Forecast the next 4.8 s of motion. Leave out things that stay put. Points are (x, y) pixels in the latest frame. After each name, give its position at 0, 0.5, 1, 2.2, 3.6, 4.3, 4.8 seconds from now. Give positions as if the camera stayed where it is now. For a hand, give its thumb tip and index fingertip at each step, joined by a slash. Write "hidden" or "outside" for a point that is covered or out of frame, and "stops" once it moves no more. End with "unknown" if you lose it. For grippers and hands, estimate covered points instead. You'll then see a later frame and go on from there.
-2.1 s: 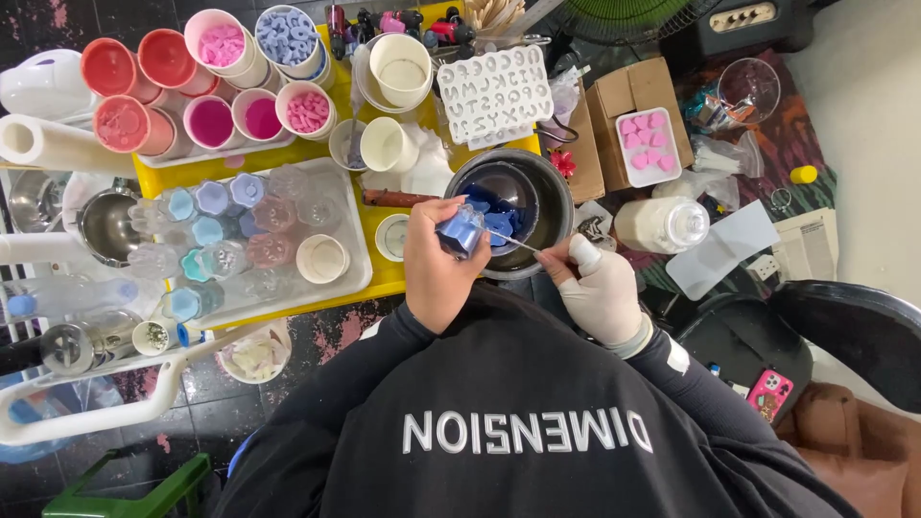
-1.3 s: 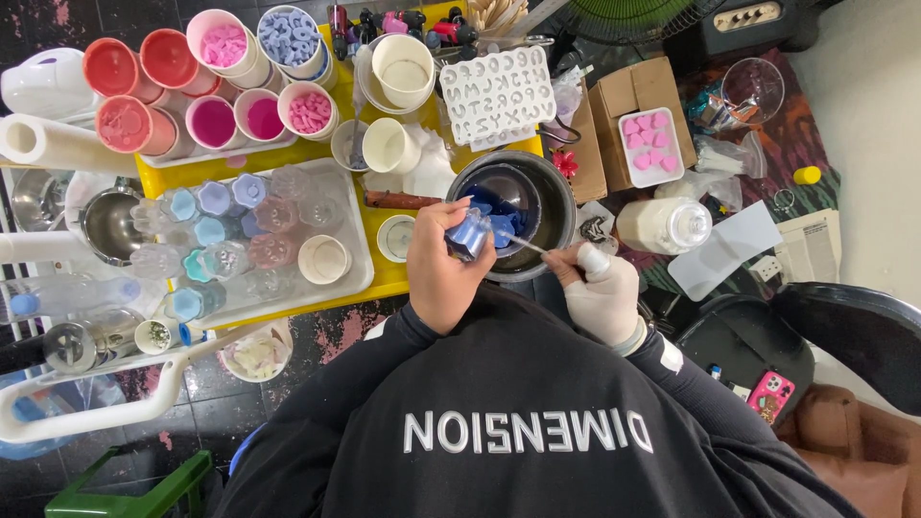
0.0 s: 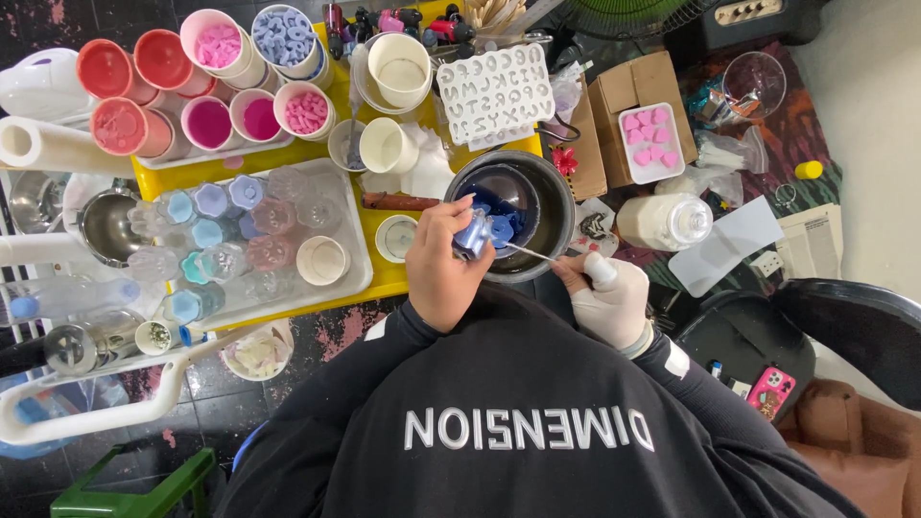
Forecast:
thin metal spatula tool: (530, 253) (528, 244) (525, 252) (527, 244) (531, 233) (532, 255) (528, 243)

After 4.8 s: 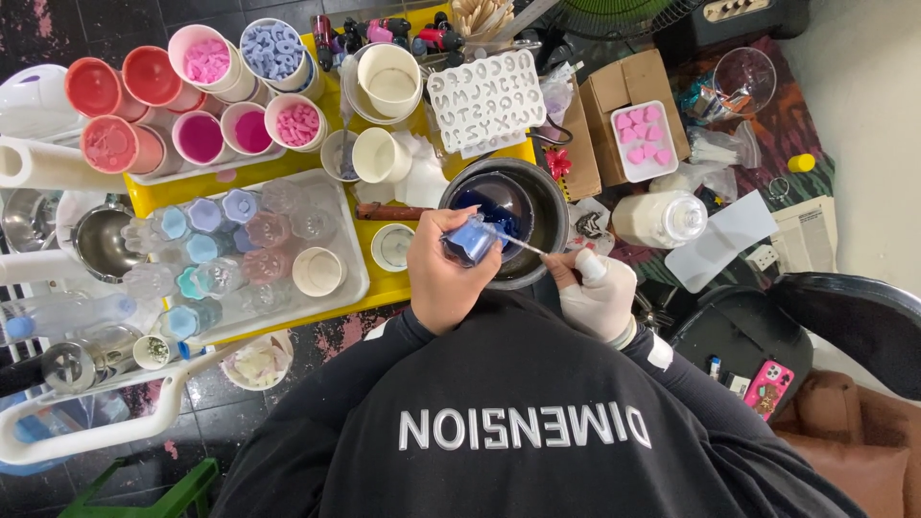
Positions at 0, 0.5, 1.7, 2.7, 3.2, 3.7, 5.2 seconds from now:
blue flower-shaped wax piece: (468, 242) (475, 245) (477, 245) (474, 241) (472, 241) (474, 244) (482, 254)
left hand: (498, 247)/(463, 222) (500, 250)/(466, 222) (500, 248)/(471, 226) (478, 244)/(474, 186) (475, 242)/(476, 192) (477, 243)/(477, 194) (479, 247)/(492, 212)

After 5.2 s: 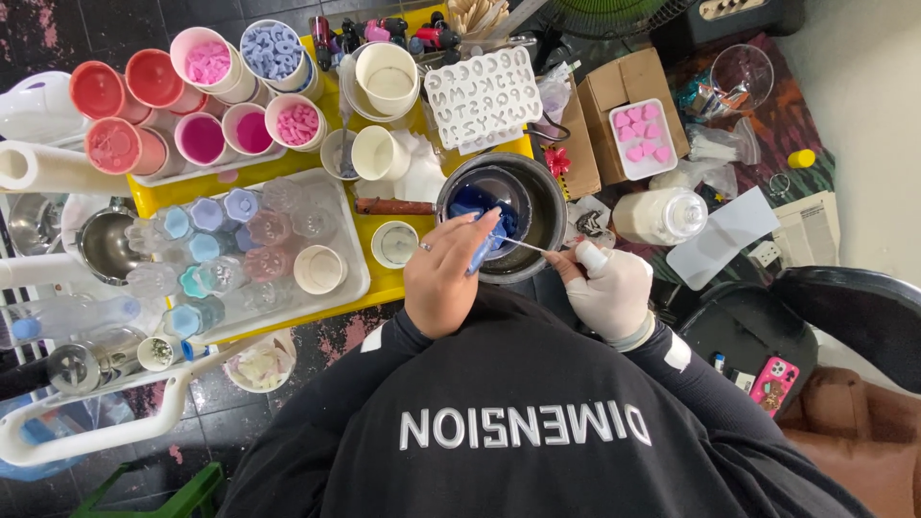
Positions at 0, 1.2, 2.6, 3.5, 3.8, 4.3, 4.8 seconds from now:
clear plastic flower-shaped mold: (479, 250) (468, 230) (466, 222) (463, 224) (466, 230) (461, 234) (459, 237)
blue flower-shaped wax piece: (479, 252) (468, 228) (465, 221) (460, 222) (465, 229) (458, 229) (456, 233)
left hand: (477, 245)/(488, 210) (472, 229)/(471, 183) (440, 206)/(468, 189) (463, 224)/(458, 195) (472, 233)/(471, 205) (458, 222)/(469, 202) (458, 227)/(471, 207)

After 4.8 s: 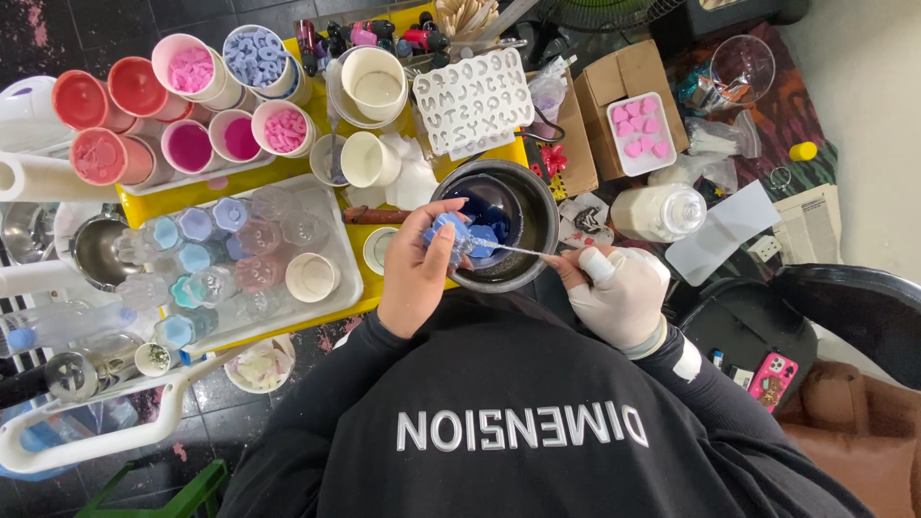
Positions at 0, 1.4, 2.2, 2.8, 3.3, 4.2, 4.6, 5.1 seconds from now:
clear plastic flower-shaped mold: (450, 239) (452, 245) (457, 244) (459, 240) (457, 241) (451, 232) (449, 227) (436, 224)
thin metal spatula tool: (514, 249) (509, 250) (520, 246) (515, 242) (519, 219) (516, 230) (515, 233) (520, 224)
left hand: (449, 229)/(462, 208) (455, 242)/(460, 215) (458, 244)/(464, 213) (478, 255)/(449, 210) (481, 252)/(434, 218) (468, 248)/(416, 196) (452, 239)/(412, 189) (395, 207)/(424, 193)
right hand: (548, 261)/(573, 267) (540, 260)/(558, 264) (550, 260)/(567, 263) (543, 257)/(559, 257) (549, 241)/(567, 249) (553, 244)/(577, 248) (549, 246)/(576, 248) (555, 242)/(577, 239)

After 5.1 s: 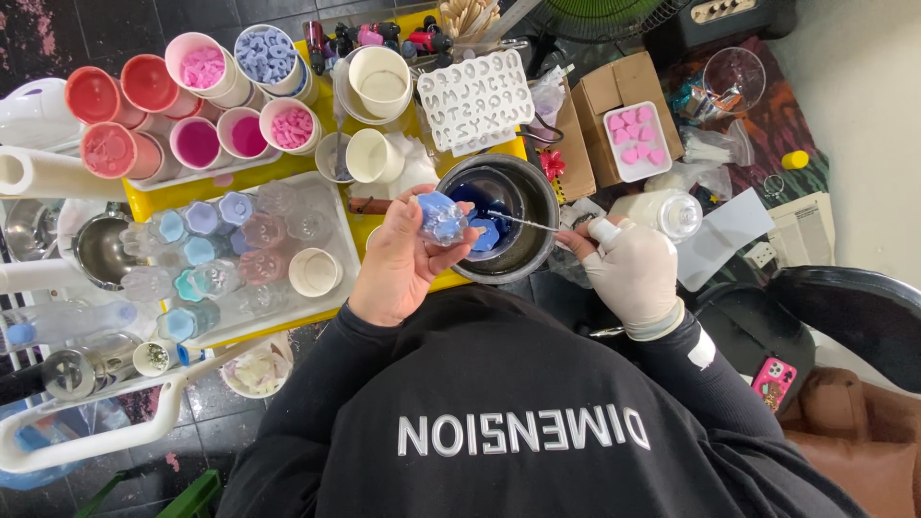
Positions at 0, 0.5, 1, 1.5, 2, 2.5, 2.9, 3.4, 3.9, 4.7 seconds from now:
clear plastic flower-shaped mold: (442, 220) (440, 231) (456, 243) (453, 263) (458, 277) (465, 273) (465, 269) (439, 271) (438, 249) (311, 200)
blue flower-shaped wax piece: (440, 219) (442, 229) (458, 242) (457, 260) (463, 276) (470, 271) (471, 265) (462, 269) (485, 206) (540, 207)
thin metal spatula tool: (524, 222) (525, 206) (520, 240) (496, 258) (484, 272) (494, 255) (505, 253) (506, 263) (530, 209) (581, 208)
left hand: (402, 202)/(430, 189) (470, 250)/(447, 194) (473, 249)/(464, 207) (470, 267)/(464, 235) (476, 285)/(476, 245) (486, 275)/(486, 232) (481, 269)/(478, 201) (460, 281)/(453, 212) (476, 257)/(432, 197) (343, 210)/(301, 153)
right hand: (559, 240)/(580, 237) (568, 231)/(572, 222) (582, 247)/(569, 233) (562, 266)/(539, 248) (530, 278)/(515, 258) (542, 259)/(519, 244) (529, 260)/(542, 237) (540, 261)/(552, 257) (563, 223)/(564, 210) (619, 217)/(613, 210)

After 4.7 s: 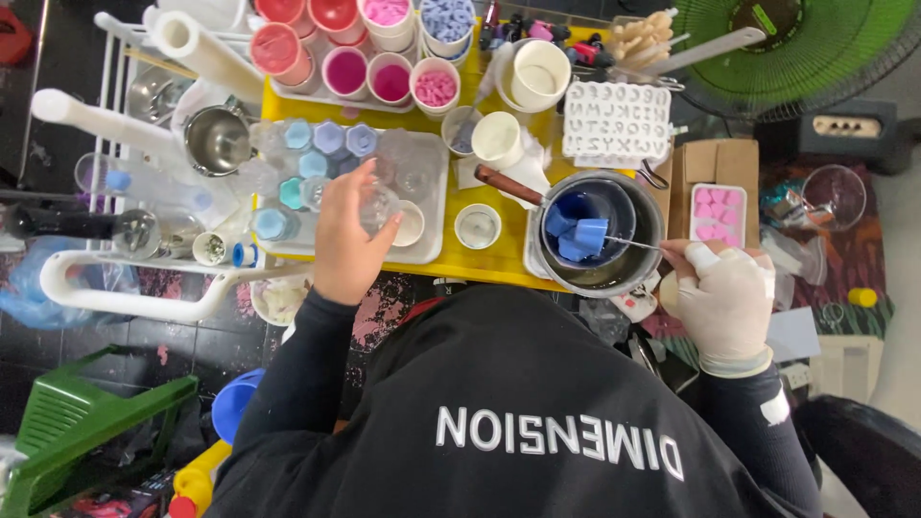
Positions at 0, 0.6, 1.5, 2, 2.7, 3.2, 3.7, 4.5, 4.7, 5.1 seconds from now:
clear plastic flower-shaped mold: (378, 207) (362, 220) (336, 240) stops
blue flower-shaped wax piece: (590, 236) (588, 244) (555, 270) (543, 270) (542, 281) (525, 288) (534, 267) (531, 253) stops
thin metal spatula tool: (632, 242) (629, 254) (597, 274) (581, 274) (589, 281) (638, 274) (604, 264) (574, 266) (579, 268) (598, 275)
left hand: (398, 217)/(369, 159) (420, 149)/(407, 103) (561, 291)/(555, 242) (553, 290)/(551, 250) (561, 300)/(562, 266) (542, 307)/(537, 267) (556, 292)/(545, 244) (461, 262)/(461, 236) (458, 259)/(464, 243) (457, 258)/(467, 244)
right hand: (671, 255)/(665, 248) (661, 267)/(656, 261) (631, 284)/(637, 282) (615, 281)/(617, 278) (627, 287)/(626, 284) (700, 280)/(699, 285) (656, 277)/(655, 274) (633, 285)/(620, 269) (634, 289)/(624, 272) (663, 296)/(646, 279)

